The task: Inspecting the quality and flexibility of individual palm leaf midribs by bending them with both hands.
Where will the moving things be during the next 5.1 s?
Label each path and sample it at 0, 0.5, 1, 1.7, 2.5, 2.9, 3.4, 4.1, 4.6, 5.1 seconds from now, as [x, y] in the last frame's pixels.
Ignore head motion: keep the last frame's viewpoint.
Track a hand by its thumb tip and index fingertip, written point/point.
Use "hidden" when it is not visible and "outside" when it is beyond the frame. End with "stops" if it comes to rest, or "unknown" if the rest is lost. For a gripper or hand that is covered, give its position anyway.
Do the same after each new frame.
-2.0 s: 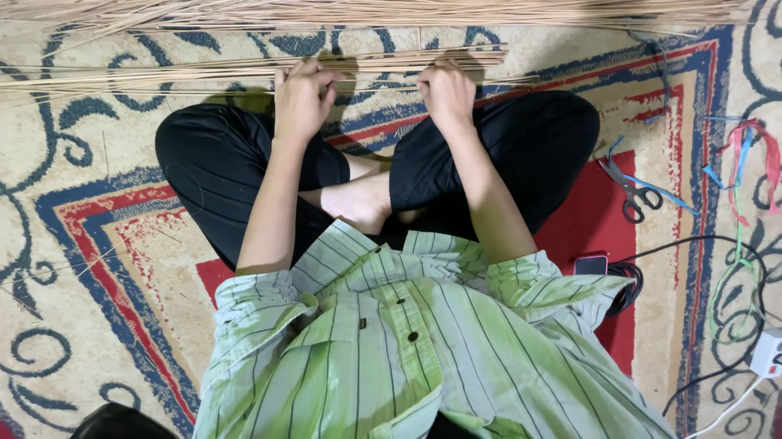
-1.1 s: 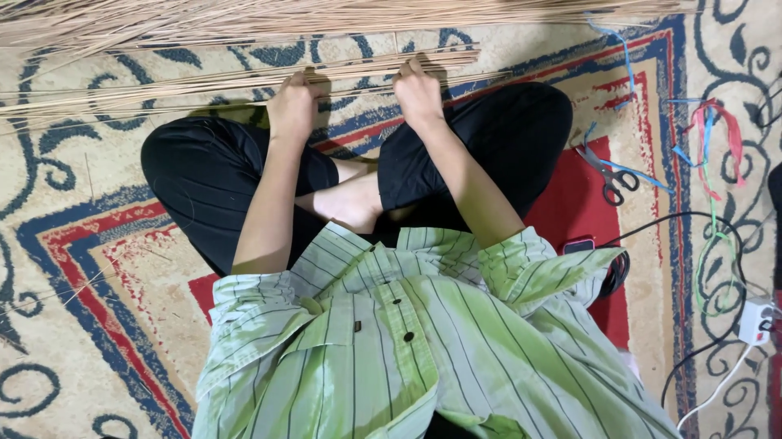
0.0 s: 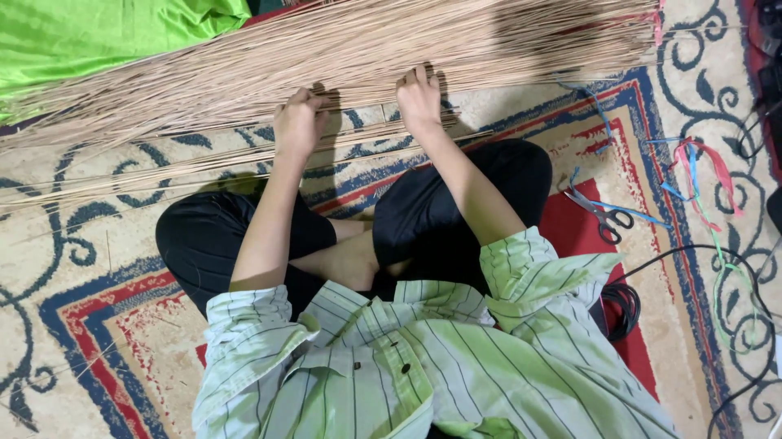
long thin tan palm leaf midrib: hidden hidden hidden [368, 206] [364, 265] [360, 284] [300, 278] [242, 293] [233, 311] [230, 318]
left hand: [325, 116]/[327, 103] [350, 94]/[354, 89] [325, 99]/[336, 91] [271, 227]/[252, 223] [259, 298]/[237, 267] [301, 314]/[296, 293] [191, 307]/[199, 288] [204, 289]/[209, 257] [287, 290]/[276, 268] [278, 296]/[269, 277]
right hand: [414, 107]/[407, 94] [411, 102]/[410, 91] [416, 83]/[404, 67] [501, 181]/[524, 185] [531, 232]/[535, 226] [504, 252]/[505, 246] [521, 241]/[518, 234] [464, 252]/[455, 236] [435, 275]/[434, 253] [474, 267]/[454, 258]

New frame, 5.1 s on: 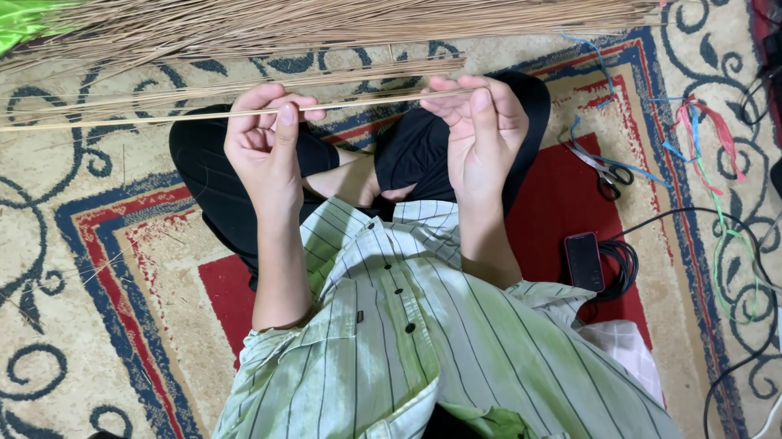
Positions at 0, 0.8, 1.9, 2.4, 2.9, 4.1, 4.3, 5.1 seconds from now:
long thin tan palm leaf midrib: [244, 113] [244, 121] [238, 128] [230, 130] [234, 135] [264, 135] [252, 142] [226, 123]
left hand: [290, 107]/[283, 90] [311, 115]/[291, 90] [308, 114]/[295, 108] [309, 112]/[297, 107] [330, 114]/[318, 109] [328, 129]/[321, 105] [363, 124]/[362, 108] [299, 111]/[293, 116]
right hand: [479, 93]/[460, 82] [463, 105]/[452, 93] [433, 113]/[425, 110] [389, 156]/[388, 158] [383, 177]/[382, 180] [477, 89]/[463, 91] [443, 105]/[429, 106] [458, 97]/[450, 73]

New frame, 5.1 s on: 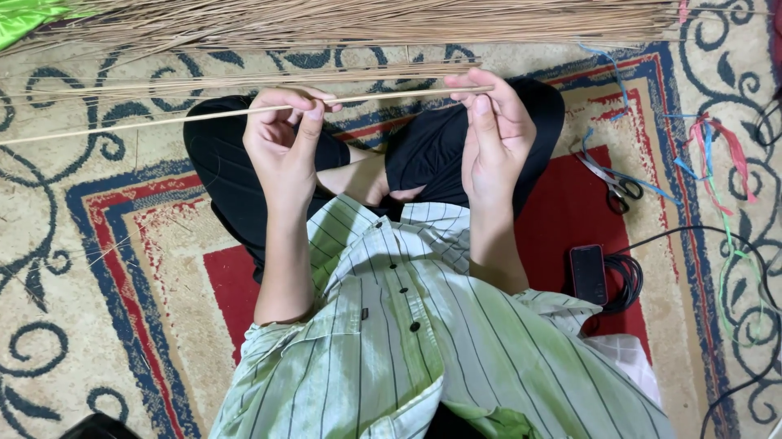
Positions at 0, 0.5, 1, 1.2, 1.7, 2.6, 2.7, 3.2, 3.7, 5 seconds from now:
long thin tan palm leaf midrib: [247, 111] [251, 116] [251, 123] [250, 118] [250, 118] [256, 109] [258, 104] [284, 103] [307, 105] [363, 97]
left hand: [320, 104]/[313, 108] [327, 110]/[316, 99] [343, 116]/[348, 106] [344, 115]/[342, 100] [340, 117]/[338, 100] [324, 107]/[313, 101] [314, 106]/[303, 100] [332, 103]/[337, 87] [337, 103]/[351, 91] [296, 102]/[320, 83]
right hand: [478, 99]/[472, 74] [486, 100]/[483, 81] [484, 102]/[482, 84] [480, 102]/[480, 83] [477, 103]/[478, 86] [516, 93]/[508, 76] [525, 93]/[519, 76] [498, 93]/[497, 83] [473, 96]/[480, 88] [547, 91]/[559, 79]

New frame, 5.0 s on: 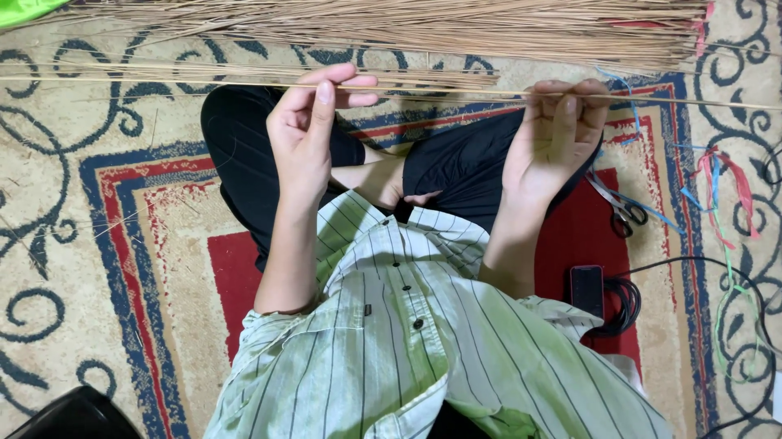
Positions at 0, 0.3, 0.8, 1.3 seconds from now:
long thin tan palm leaf midrib: [391, 89] [404, 91] [415, 107] [403, 93]
left hand: [328, 86]/[352, 71] [348, 86]/[370, 73] [348, 91]/[369, 96] [356, 92]/[373, 78]
right hand: [568, 101]/[580, 90] [554, 106]/[555, 102] [537, 102]/[532, 100] [535, 96]/[532, 91]

